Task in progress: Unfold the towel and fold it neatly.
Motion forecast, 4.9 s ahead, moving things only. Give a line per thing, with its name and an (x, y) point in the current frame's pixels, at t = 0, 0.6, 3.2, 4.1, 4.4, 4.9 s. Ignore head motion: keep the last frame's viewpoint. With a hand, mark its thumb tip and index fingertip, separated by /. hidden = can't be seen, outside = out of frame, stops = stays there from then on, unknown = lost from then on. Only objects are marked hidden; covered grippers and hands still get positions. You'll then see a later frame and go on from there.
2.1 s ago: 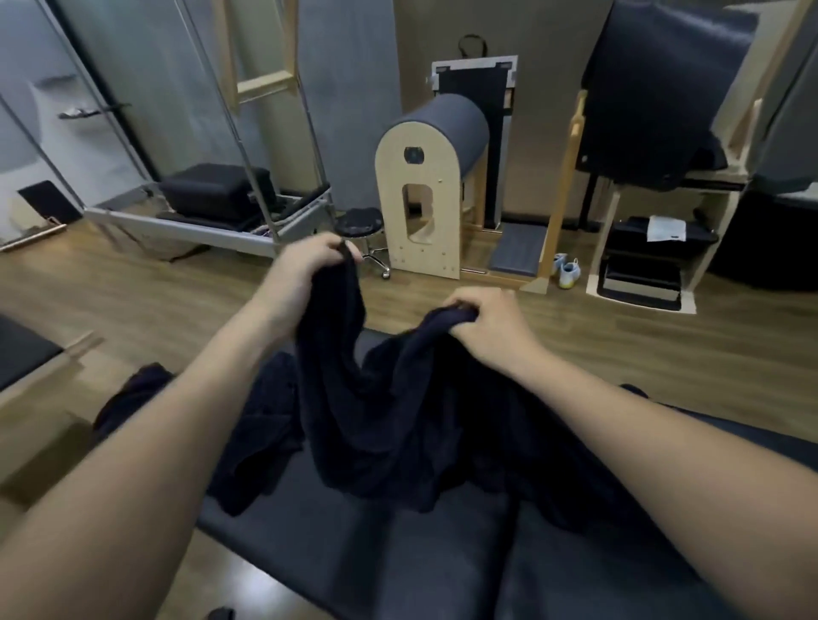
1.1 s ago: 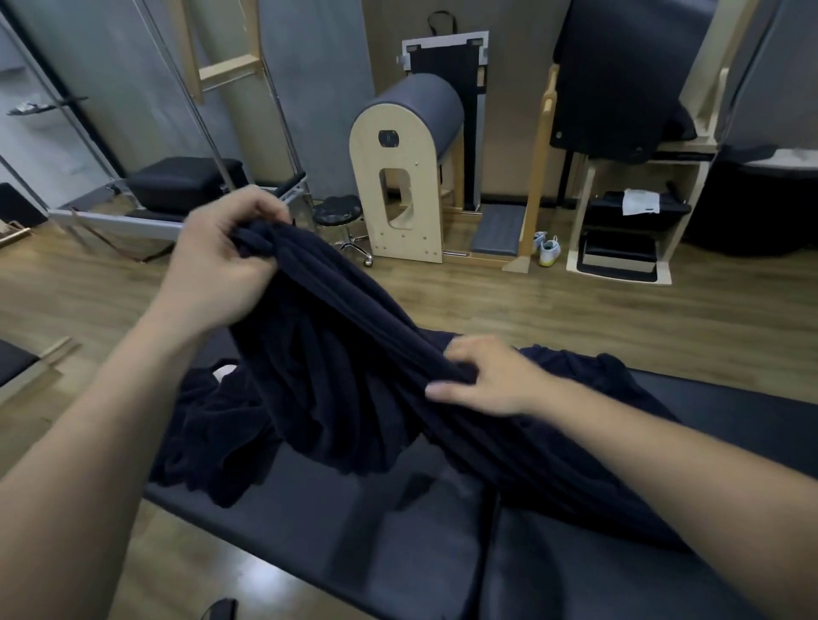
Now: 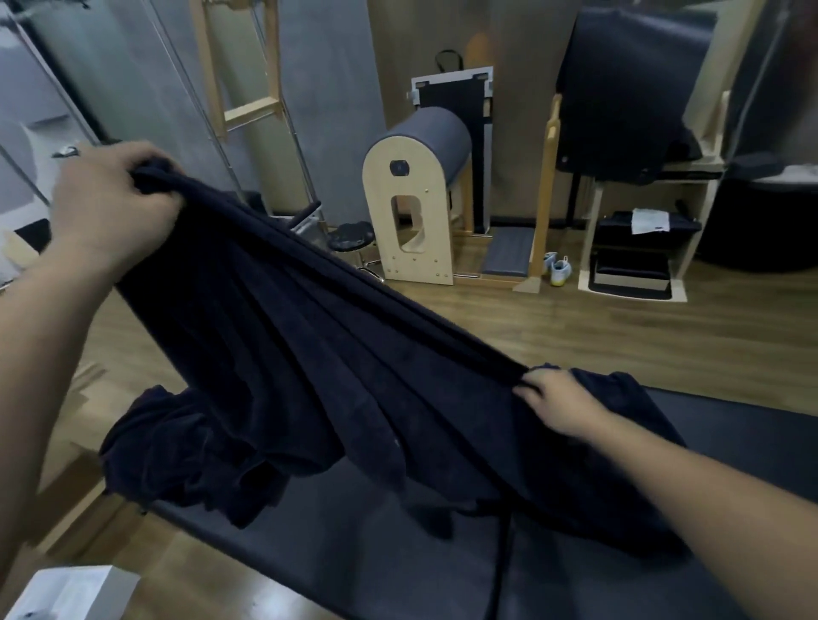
navy towel with white logo: (383, 390) (407, 254) (491, 283) (544, 311) (541, 244) (484, 261)
left hand: (176, 189)/(173, 156) (278, 158)/(270, 123) (386, 83)/(362, 43) (553, 111)/(567, 107) outside (431, 6)/outside
right hand: (516, 388)/(516, 396) (611, 135)/(618, 138) (666, 194)/(653, 195) (660, 171)/(674, 171) (598, 238)/(596, 227) (622, 289)/(635, 295)

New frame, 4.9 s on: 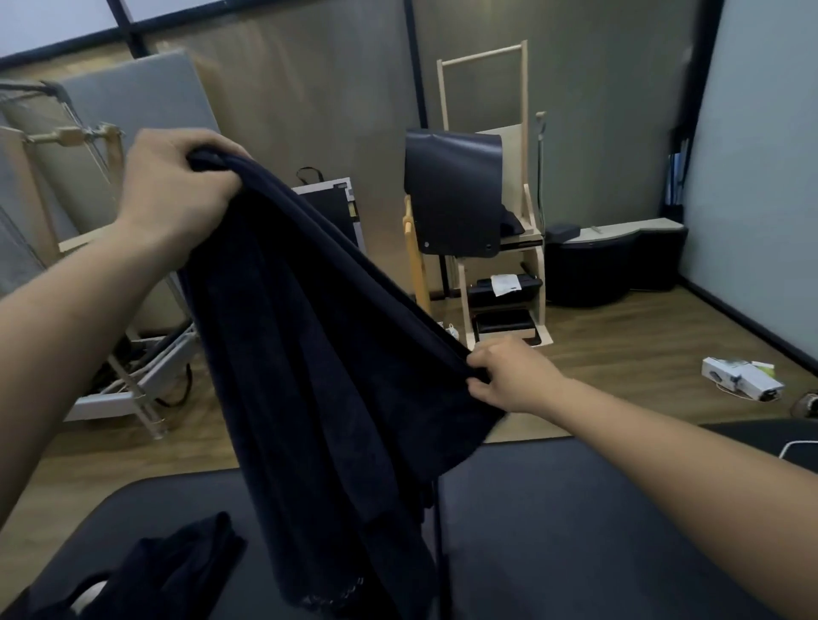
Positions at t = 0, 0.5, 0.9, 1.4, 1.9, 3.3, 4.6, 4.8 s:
navy towel with white logo: (332, 390) (259, 406) (256, 433) (414, 543) (407, 607) (402, 619) (367, 565) (361, 561)
left hand: (227, 187)/(254, 167) (135, 175)/(152, 150) (138, 247)/(144, 227) (415, 443)/(420, 413) (429, 473)/(432, 483) (427, 489)/(437, 479) (123, 455)/(118, 495) (147, 368)/(154, 406)
right hand: (468, 379)/(480, 382) (460, 432)/(450, 433) (470, 369)/(456, 368) (421, 425)/(411, 427) (449, 485)/(442, 486) (435, 483)/(444, 481) (579, 311)/(586, 322) (540, 313)/(538, 327)

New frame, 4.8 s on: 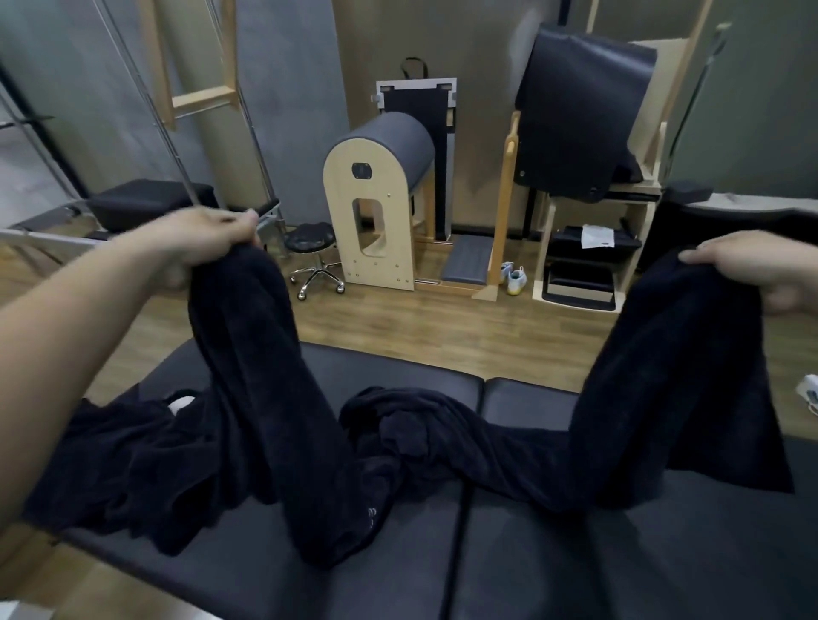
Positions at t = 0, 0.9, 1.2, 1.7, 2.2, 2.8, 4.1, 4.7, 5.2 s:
navy towel with white logo: (422, 441) (461, 517) (473, 513) (507, 516) (512, 412) (475, 235) hidden (414, 272) (439, 282)
left hand: (262, 214)/(264, 252) (473, 430)/(500, 419) (511, 444)/(515, 421) (569, 402)/(563, 402) (592, 190)/(608, 186) outside unknown
right hand: (677, 258)/(667, 274) (505, 425)/(496, 424) (527, 424)/(513, 423) (587, 408)/(561, 386) (581, 348)/(593, 345) (619, 315)/(651, 277) unknown

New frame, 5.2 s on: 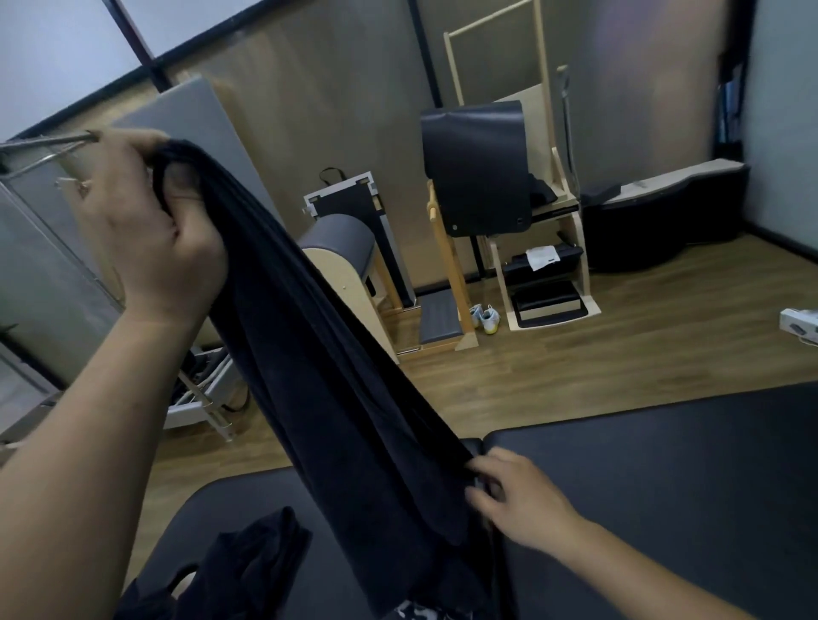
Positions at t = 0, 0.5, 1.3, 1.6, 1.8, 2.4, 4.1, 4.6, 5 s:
navy towel with white logo: (351, 403) (346, 416) (339, 409) (346, 426) (348, 391) (321, 70) hidden (402, 214) (424, 215)
left hand: (176, 162)/(188, 156) (185, 174)/(191, 167) (182, 170)/(192, 160) (153, 186)/(161, 173) (94, 202)/(107, 198) outside unknown
right hand: (461, 487)/(458, 472) (447, 516)/(436, 482) (433, 510)/(416, 468) (471, 482)/(454, 473) (522, 304)/(514, 306) outside unknown

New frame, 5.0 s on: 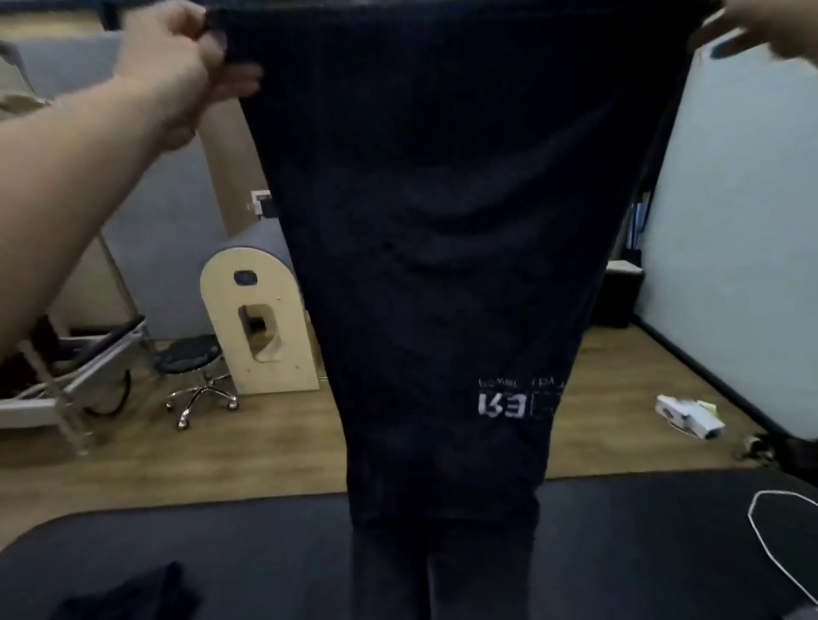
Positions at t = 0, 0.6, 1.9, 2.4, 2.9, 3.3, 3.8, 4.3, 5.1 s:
navy towel with white logo: (447, 262) outside outside outside outside outside outside outside outside
left hand: (214, 55)/(231, 39) (98, 603)/outside outside outside outside outside outside outside outside

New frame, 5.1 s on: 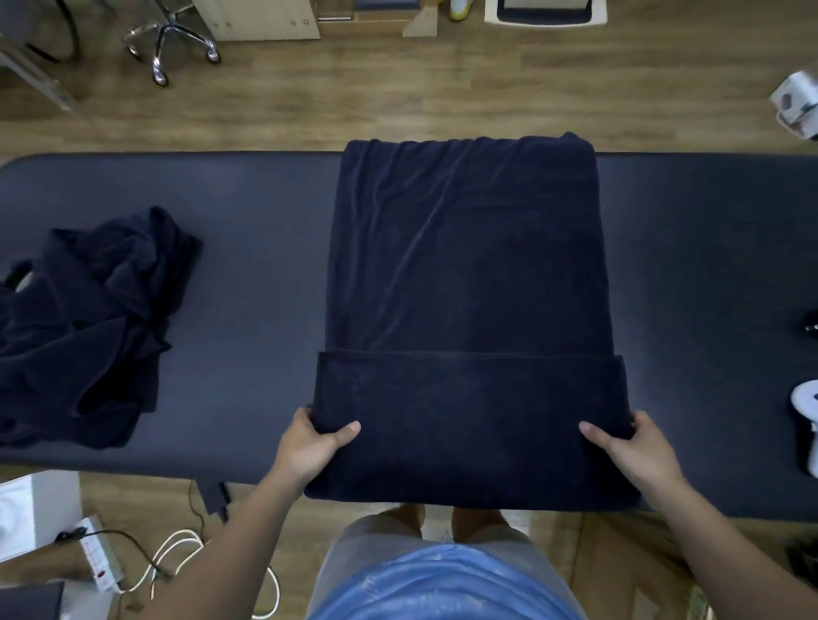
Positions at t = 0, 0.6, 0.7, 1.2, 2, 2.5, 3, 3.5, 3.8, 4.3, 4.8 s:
navy towel with white logo: (469, 326) (462, 346) (463, 348) (464, 319) (464, 270) (463, 273) (471, 288) (467, 314) (462, 328) (456, 357) (457, 365)
left hand: (358, 423)/(329, 415) (335, 500)/(315, 479) (320, 486)/(301, 468) (419, 268)/(413, 237) (345, 143)/(339, 152) (430, 178)/(424, 155) (457, 222)/(456, 192) (436, 256)/(430, 222) (334, 288)/(323, 263) (336, 445)/(318, 433) (344, 514)/(338, 493)
right hand: (581, 424)/(611, 415) (569, 502)/(590, 491) (584, 478)/(613, 473) (476, 281)/(481, 248) (486, 182)/(491, 153) (477, 174)/(482, 150) (461, 223)/(461, 189) (484, 235)/(495, 207) (511, 309)/(516, 279) (583, 480)/(615, 441) (580, 520)/(598, 513)

